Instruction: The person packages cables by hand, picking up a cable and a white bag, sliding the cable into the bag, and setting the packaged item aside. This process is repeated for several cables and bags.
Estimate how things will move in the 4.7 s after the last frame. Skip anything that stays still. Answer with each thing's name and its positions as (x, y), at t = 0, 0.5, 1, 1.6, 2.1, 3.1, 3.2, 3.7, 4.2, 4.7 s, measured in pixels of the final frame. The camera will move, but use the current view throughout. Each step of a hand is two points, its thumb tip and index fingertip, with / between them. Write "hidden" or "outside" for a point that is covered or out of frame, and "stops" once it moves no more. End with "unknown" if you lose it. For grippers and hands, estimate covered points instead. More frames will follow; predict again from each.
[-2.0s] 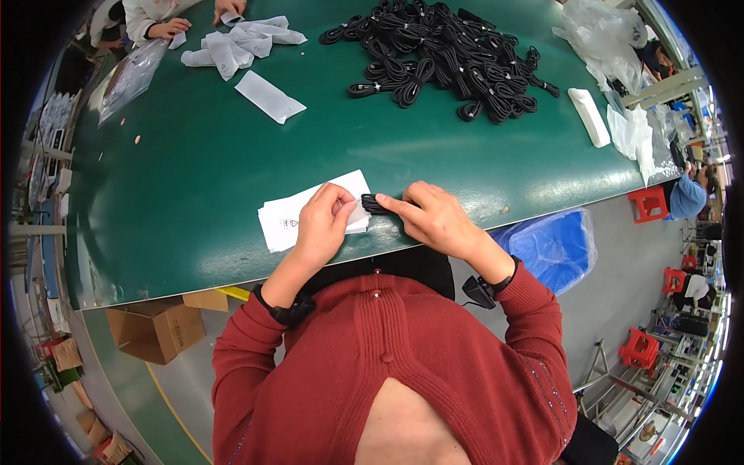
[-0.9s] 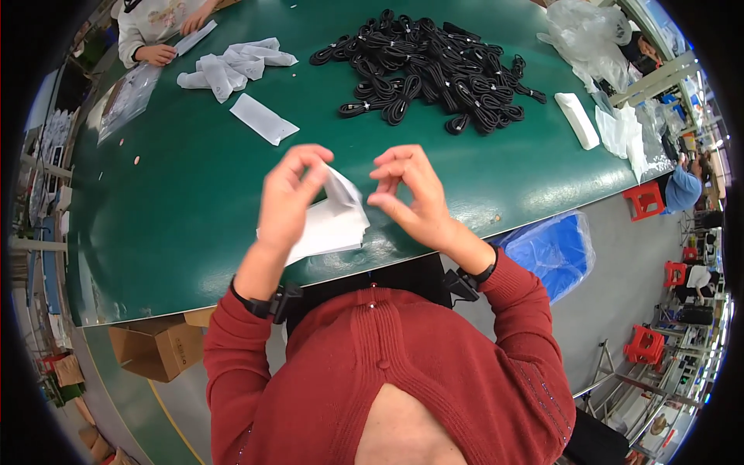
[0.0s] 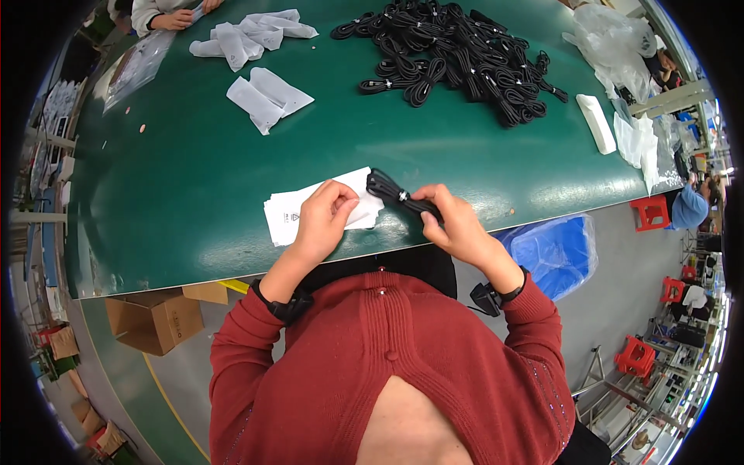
filled white bag: (252, 106) (252, 106) (252, 106) (252, 106) (252, 106) (252, 106) (252, 106) (252, 106) (252, 106) (268, 85)
white bag: (282, 91) (282, 91) (282, 91) (282, 91) (282, 91) (282, 91) (282, 91) (282, 91) (282, 91) (291, 67)
white bag: (349, 206) (321, 201) (357, 205) (304, 83) (313, 70) (313, 70) (313, 70) (313, 70) (313, 70) (299, 56)
white bag: hidden hidden hidden hidden (332, 203) (329, 124) (315, 111) (287, 98) (282, 109) (289, 81)
coiled black cable: (402, 196) (394, 220) (385, 208) hidden hidden hidden hidden hidden hidden hidden
coiled black cable: hidden hidden hidden (522, 106) (411, 186) (334, 108) (315, 116) hidden hidden hidden
left hand: (355, 204)/(351, 199) (358, 207)/(356, 205) (367, 202)/(362, 199) (303, 113)/(294, 96) (357, 202)/(353, 199) (310, 110)/(313, 112) (308, 99)/(310, 101) (273, 57)/(273, 61) (294, 60)/(288, 66) (257, 26)/(257, 37)
right hand: (427, 213)/(423, 193) (420, 228)/(409, 213) (400, 214)/(389, 196) (503, 112)/(510, 102) (427, 191)/(427, 181) (412, 164)/(403, 150) (425, 164)/(416, 155) (465, 177)/(459, 174) stops

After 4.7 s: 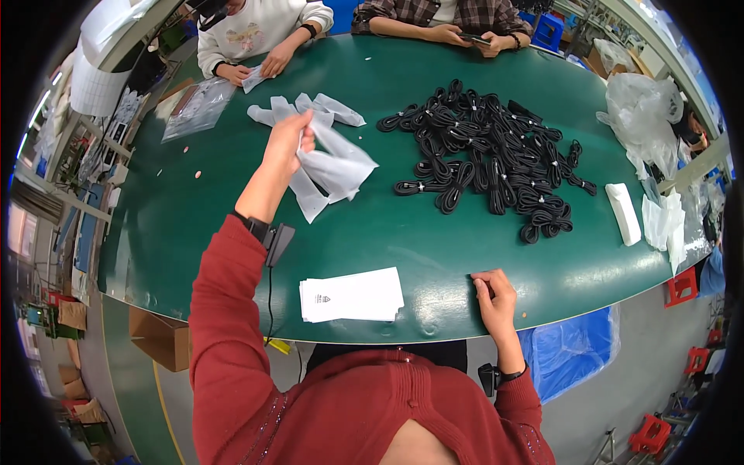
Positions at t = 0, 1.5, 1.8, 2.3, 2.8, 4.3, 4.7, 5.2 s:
white bag: hidden (354, 292) (351, 293) (344, 287) (369, 299) (344, 195) stops
white bag: hidden hidden hidden hidden hidden (356, 293) (351, 287) (324, 209)
coiled black cable: hidden (455, 237) (434, 288) (413, 306) (408, 307) hidden hidden hidden
coiled black cable: hidden (432, 257) (432, 257) (432, 257) (432, 257) (415, 310) (408, 304) hidden
left hand: (307, 111)/(308, 121) (365, 299)/(366, 283) (391, 303)/(387, 297) (383, 295)/(380, 292) (389, 294)/(382, 291) (384, 299)/(380, 297) (384, 292)/(381, 290) (336, 218)/(328, 202)
right hand: (480, 281)/(476, 278) (452, 249)/(455, 232) (438, 295)/(439, 280) (423, 315)/(420, 297) (406, 305)/(409, 286) (430, 307)/(422, 297) (408, 306)/(399, 288) (437, 241)/(439, 224)

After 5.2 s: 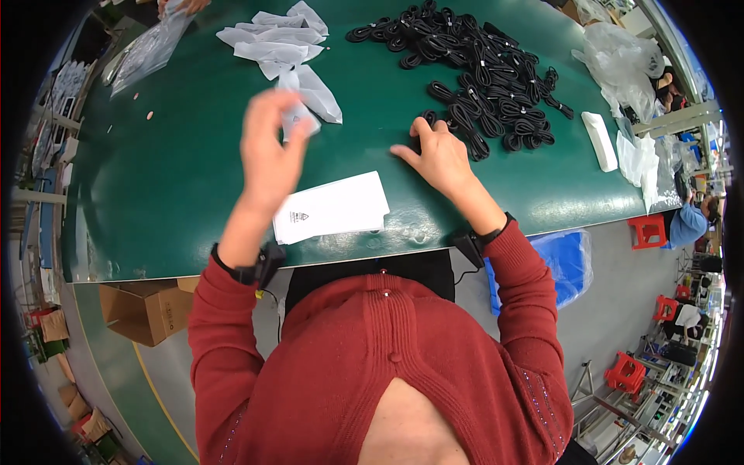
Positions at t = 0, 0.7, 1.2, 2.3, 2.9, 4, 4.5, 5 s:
white bag: (331, 207) (333, 210) (330, 198) (291, 82) (296, 90) (296, 90) hidden hidden
white bag: hidden hidden hidden (328, 210) (327, 208) (353, 195) (314, 95) (314, 95)
white bag: hidden hidden hidden hidden hidden hidden (343, 203) (328, 209)
coiled black cable: (423, 128) (408, 205) (410, 221) hidden hidden hidden hidden hidden
coiled black cable: hidden hidden hidden (466, 133) (409, 190) (372, 190) hidden hidden
coiled black cable: hidden hidden hidden hidden (446, 120) (446, 120) (459, 134) (445, 168)
left hand: (310, 116)/(301, 100) (359, 205)/(356, 202) (370, 216)/(370, 215) (258, 52)/(262, 51) (370, 212)/(364, 206) (359, 179)/(352, 176) (346, 182)/(345, 167) (365, 210)/(361, 207)
right hand: (416, 148)/(417, 131) (429, 217)/(418, 196) (417, 211)/(407, 211) (466, 152)/(475, 131) (424, 206)/(422, 176) (385, 197)/(383, 175) (447, 136)/(454, 125) (465, 182)/(451, 161)

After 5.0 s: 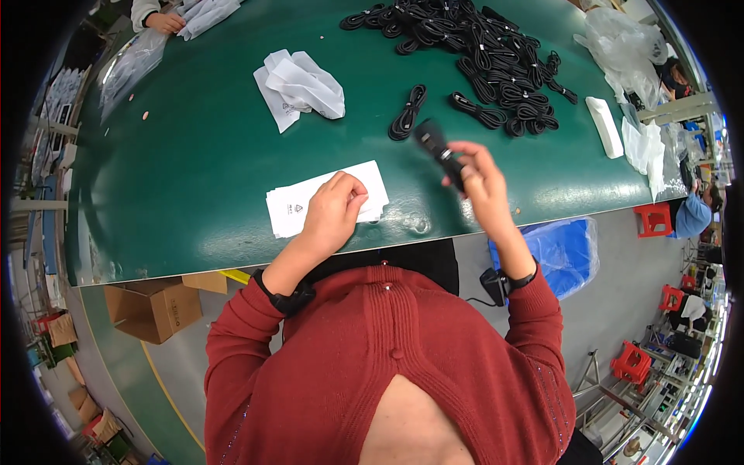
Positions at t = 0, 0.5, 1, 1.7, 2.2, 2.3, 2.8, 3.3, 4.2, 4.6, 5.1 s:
white bag: (327, 199) (326, 198) (352, 199) (276, 106) (276, 96) (276, 96) (276, 96) (276, 96) hidden hidden hidden
white bag: hidden hidden hidden (325, 198) (326, 200) (326, 199) (331, 192) (339, 149) (292, 39) (264, 14) (266, 16)
coiled black cable: (444, 155) (402, 210) (382, 192) hidden hidden hidden hidden hidden hidden hidden hidden
coiled black cable: (407, 113) (407, 113) (407, 113) (406, 111) (408, 173) (409, 184) (402, 208) hidden hidden hidden hidden
coiled black cable: (477, 110) (477, 110) (477, 110) (477, 110) (477, 110) (477, 110) (477, 110) (477, 110) (477, 110) (413, 109) (395, 105)
left hand: (364, 200)/(360, 196) (366, 205)/(364, 199) (357, 186)/(352, 181) (250, 72)/(244, 63) (366, 204)/(362, 198) (363, 201)/(359, 197) (370, 205)/(368, 202) (313, 125)/(314, 120) (307, 85)/(327, 60) (280, 65)/(293, 34) (322, 204)/(320, 187)
right hand: (466, 169)/(451, 147) (420, 206)/(401, 199) (400, 202)/(383, 195) (406, 126)/(411, 109) (420, 185)/(422, 163) (420, 198)/(420, 177) (403, 214)/(399, 194) (403, 177)/(399, 161) (490, 100)/(514, 75) (449, 99)/(462, 74) (450, 114)/(459, 101)

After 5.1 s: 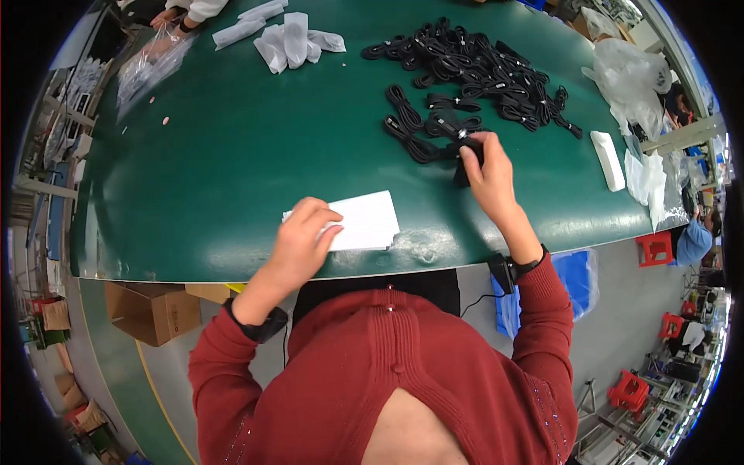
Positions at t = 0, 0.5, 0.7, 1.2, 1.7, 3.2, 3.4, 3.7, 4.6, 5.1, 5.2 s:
white bag: (352, 221) (341, 229) (340, 227) (342, 232) (338, 231) (322, 79) stops
white bag: hidden hidden hidden hidden hidden (339, 226) (339, 226) (339, 227) (345, 224) (350, 156) (323, 123)
coiled black cable: (467, 160) (421, 222) (408, 230) (409, 243) (397, 239) hidden hidden hidden hidden hidden hidden
coiled black cable: (410, 139) (410, 139) (410, 139) (410, 139) (410, 139) (413, 143) (411, 175) (426, 220) (413, 239) hidden hidden
left hand: (338, 231)/(337, 216) (377, 233)/(374, 228) (369, 226)/(365, 222) (374, 234)/(372, 232) (372, 236)/(368, 232) (377, 241)/(380, 225) (380, 243)/(380, 233) (380, 231)/(374, 226) (381, 234)/(380, 234) (327, 135)/(326, 127) (308, 109)/(304, 96)
right hand: (462, 152)/(471, 140) (434, 238)/(433, 215) (428, 244)/(418, 219) (416, 253)/(407, 238) (414, 245)/(406, 228) (415, 160)/(417, 141) (427, 185)/(424, 172) (446, 231)/(443, 215) (425, 249)/(420, 229) (446, 163)/(451, 139) (474, 145)/(479, 128)

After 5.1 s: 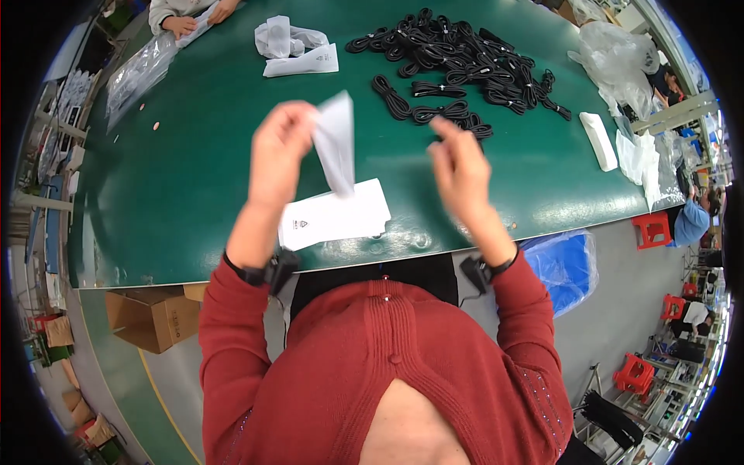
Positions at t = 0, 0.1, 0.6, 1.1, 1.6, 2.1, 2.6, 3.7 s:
white bag: (335, 142) (308, 111) (303, 81) stops
white bag: (334, 215) (334, 215) (331, 214) (329, 211) (341, 169) (306, 102) stops
white bag: hidden hidden hidden hidden (335, 214) (335, 214) (330, 214) (295, 92)
coiled black cable: (474, 131) (462, 138) (435, 172) (402, 220) hidden hidden hidden hidden
coiled black cable: (456, 149) (456, 149) (456, 149) (456, 149) (456, 149) (429, 179) (401, 213) hidden
left hand: (313, 124)/(312, 116) (293, 99)/(289, 87) (368, 215)/(366, 211) (365, 214)/(364, 212) (327, 143)/(323, 138) (374, 217)/(371, 208) (364, 211)/(360, 207) (282, 82)/(285, 82)
right hand: (433, 146)/(436, 122) (460, 129)/(464, 112) (437, 183)/(445, 160) (411, 227)/(401, 210) (426, 165)/(431, 140) (441, 185)/(440, 171) (420, 220)/(411, 203) (484, 147)/(496, 138)

